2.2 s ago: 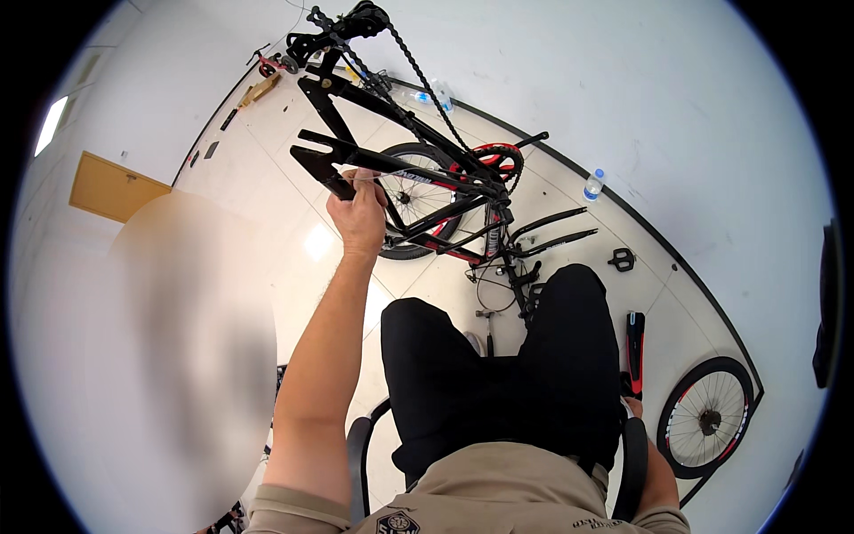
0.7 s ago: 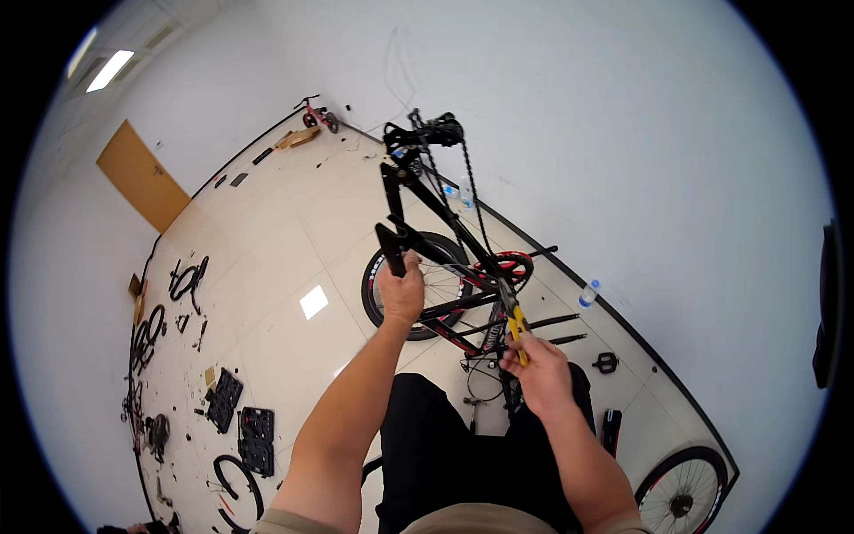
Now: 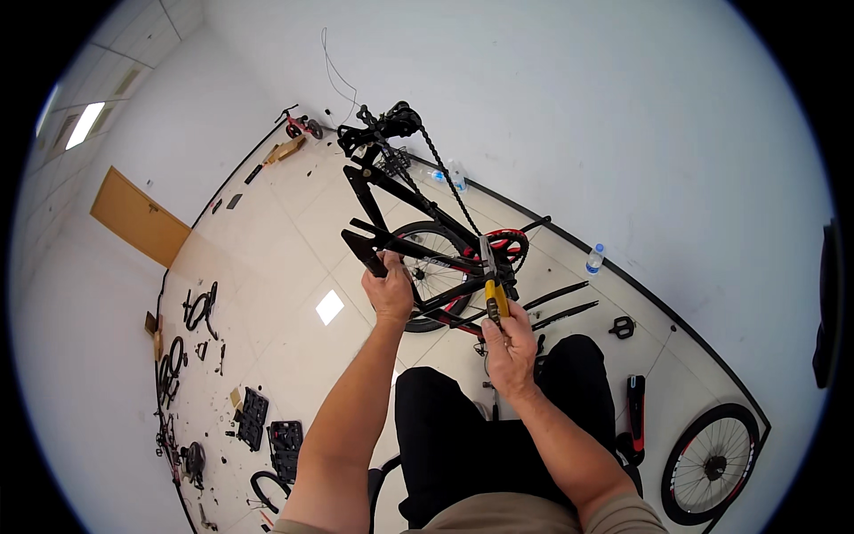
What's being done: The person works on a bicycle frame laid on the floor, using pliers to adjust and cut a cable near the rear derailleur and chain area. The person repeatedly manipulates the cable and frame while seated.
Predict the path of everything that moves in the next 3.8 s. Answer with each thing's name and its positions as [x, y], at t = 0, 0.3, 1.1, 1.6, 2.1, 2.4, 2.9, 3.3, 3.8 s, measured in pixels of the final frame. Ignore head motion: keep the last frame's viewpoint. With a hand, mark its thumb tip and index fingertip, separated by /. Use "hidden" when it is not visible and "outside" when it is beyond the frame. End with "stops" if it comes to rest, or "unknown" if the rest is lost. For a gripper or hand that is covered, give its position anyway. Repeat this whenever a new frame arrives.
yellow-handled pliers: [494, 286] [476, 278] [469, 273] [451, 320] [500, 315] [476, 322] [453, 310] [448, 296] [446, 294]
left hand: [391, 249]/[401, 262] [391, 249]/[401, 260] [394, 249]/[404, 262] [394, 251]/[403, 261] [393, 250]/[401, 264] [397, 257]/[403, 270] [388, 263]/[359, 202] [400, 273]/[396, 227] [418, 264]/[414, 242]
right hand: [481, 326]/[485, 325] [466, 323]/[471, 321] [461, 317]/[469, 315] [474, 360]/[457, 324] [496, 342]/[482, 327] [476, 339]/[463, 332] [459, 335]/[443, 324] [456, 323]/[438, 316] [452, 319]/[437, 316]

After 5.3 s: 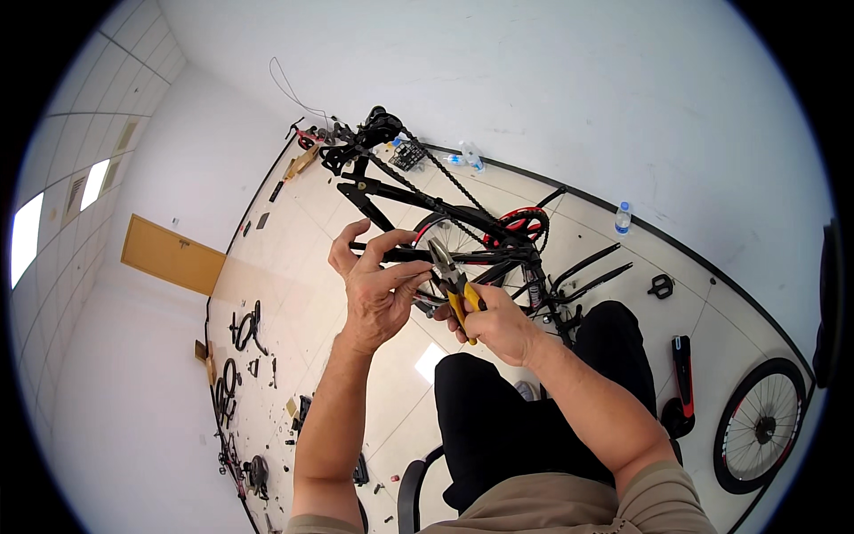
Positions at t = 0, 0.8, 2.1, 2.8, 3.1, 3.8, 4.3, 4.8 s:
yellow-handled pliers: [455, 286] [451, 286] [468, 300] [461, 302] [463, 301] [485, 295] [482, 299] [479, 302]
right hand: [461, 320]/[446, 310] [440, 314]/[449, 318] [462, 319]/[456, 320] [454, 321]/[450, 324] [455, 320]/[455, 327] [483, 312]/[482, 286] [477, 317]/[469, 314] [477, 319]/[472, 294]

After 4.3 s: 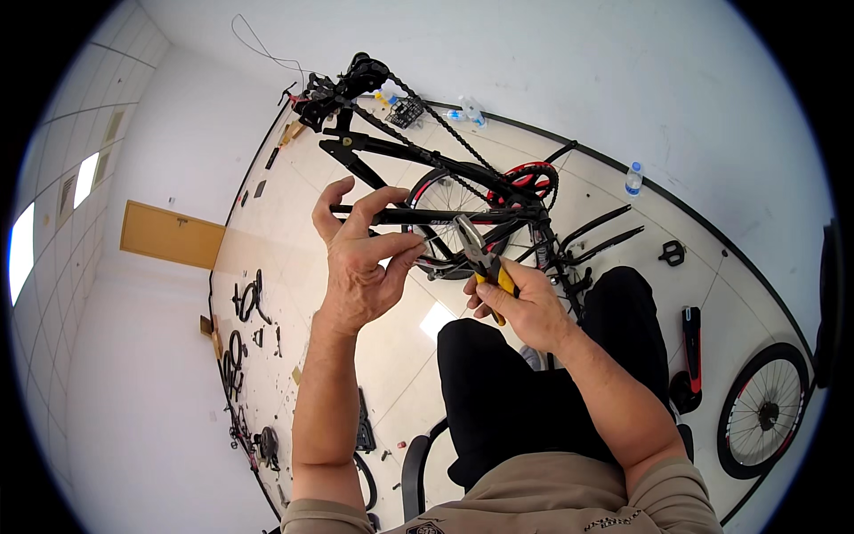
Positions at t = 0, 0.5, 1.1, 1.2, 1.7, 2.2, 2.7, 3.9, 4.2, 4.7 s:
yellow-handled pliers: [486, 264] [482, 267] [480, 267] [479, 267] [481, 266] [481, 266] [482, 263] [472, 245] [472, 235] [467, 234]
thin silver bicycle cable: [442, 232] [443, 228] [442, 229] [442, 229] [442, 229] [443, 229] [449, 226] [441, 193] [438, 190] [431, 191]
right hand: [480, 284]/[471, 281] [480, 286]/[474, 258] [477, 288]/[473, 260] [477, 288]/[472, 261] [475, 289]/[471, 264] [476, 287]/[475, 260] [477, 284]/[481, 269] [459, 274]/[455, 268] [462, 261]/[470, 250] [476, 262]/[478, 244]

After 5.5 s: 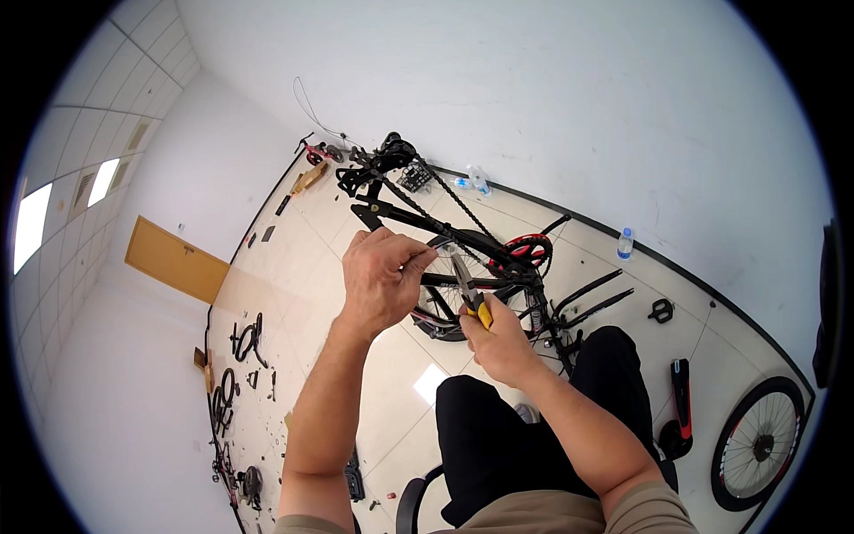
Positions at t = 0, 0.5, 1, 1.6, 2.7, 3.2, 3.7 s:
yellow-handled pliers: [471, 296] [471, 293] [472, 301] [487, 308] [478, 317] [488, 314] [488, 313]
right hand: [463, 321]/[465, 313] [459, 317]/[457, 311] [466, 316]/[455, 314] [485, 330]/[475, 322] [481, 337]/[472, 334] [485, 328]/[476, 326] [480, 325]/[473, 318]

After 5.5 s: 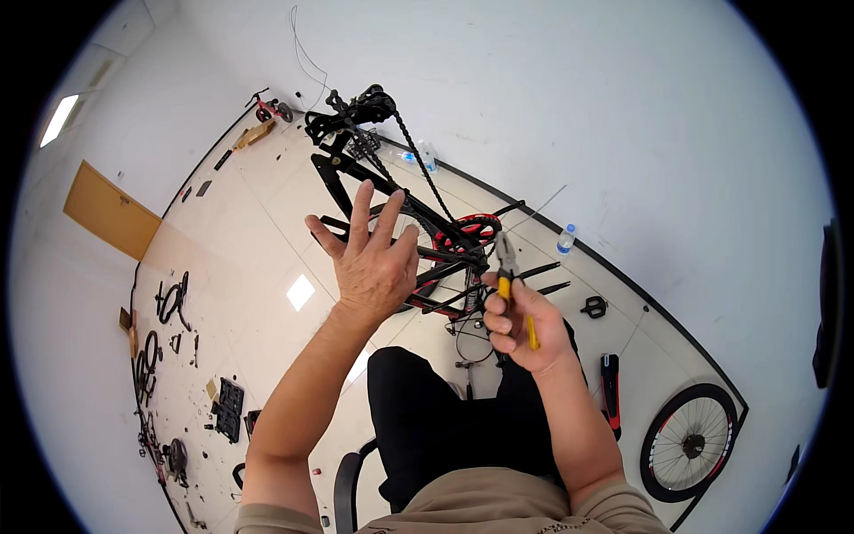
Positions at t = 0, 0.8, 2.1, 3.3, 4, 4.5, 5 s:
yellow-handled pliers: [511, 282] [495, 345] [483, 348] [491, 360] [488, 361] [490, 363] [490, 372]
thin silver bicycle cable: [530, 216] hidden [457, 348] [463, 351] [471, 325] [476, 334] [474, 340]
left hand: [403, 242]/[410, 236] [459, 278]/[477, 266] [450, 278]/[447, 282] [462, 260]/[471, 263] stops
right hand: [519, 281]/[488, 278] [489, 350]/[477, 352] [479, 366]/[486, 351] [486, 375]/[480, 370] [481, 378]/[480, 378] [485, 382]/[484, 382] [486, 390]/[485, 391]

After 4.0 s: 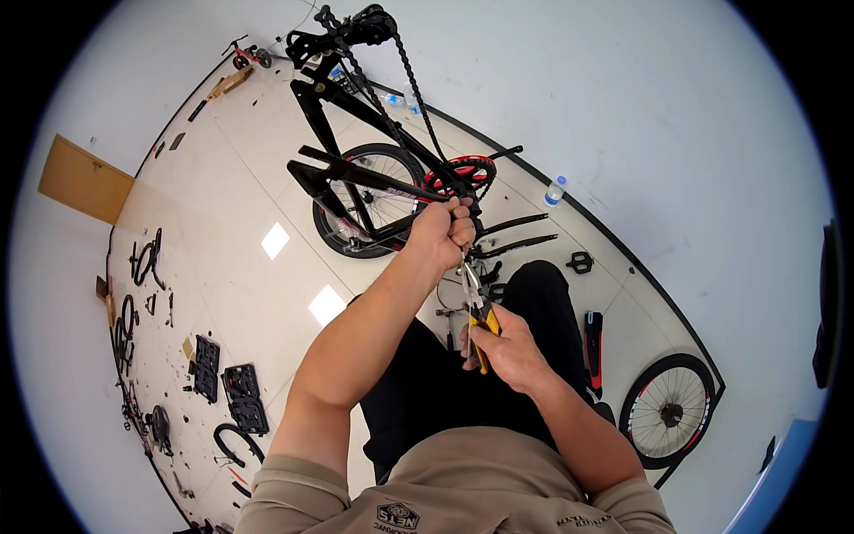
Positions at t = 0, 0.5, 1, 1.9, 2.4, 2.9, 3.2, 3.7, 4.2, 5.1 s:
yellow-handled pliers: [479, 311] [481, 314] [481, 323] [495, 366] [491, 359] [491, 340] [475, 323] [477, 327] [489, 359] [517, 407]
thin silver bicycle cable: [464, 271] [469, 280] [470, 286] [477, 296] [472, 302] [465, 293] [454, 286] [460, 283] [474, 299] [487, 319]
right hand: [472, 329]/[470, 330] [475, 335]/[474, 334] [477, 343]/[476, 344] [490, 384]/[487, 384] [487, 378]/[484, 360] [500, 348]/[484, 348] [486, 332]/[462, 331] [482, 338]/[460, 334] [485, 376]/[469, 363] [522, 421]/[495, 414]

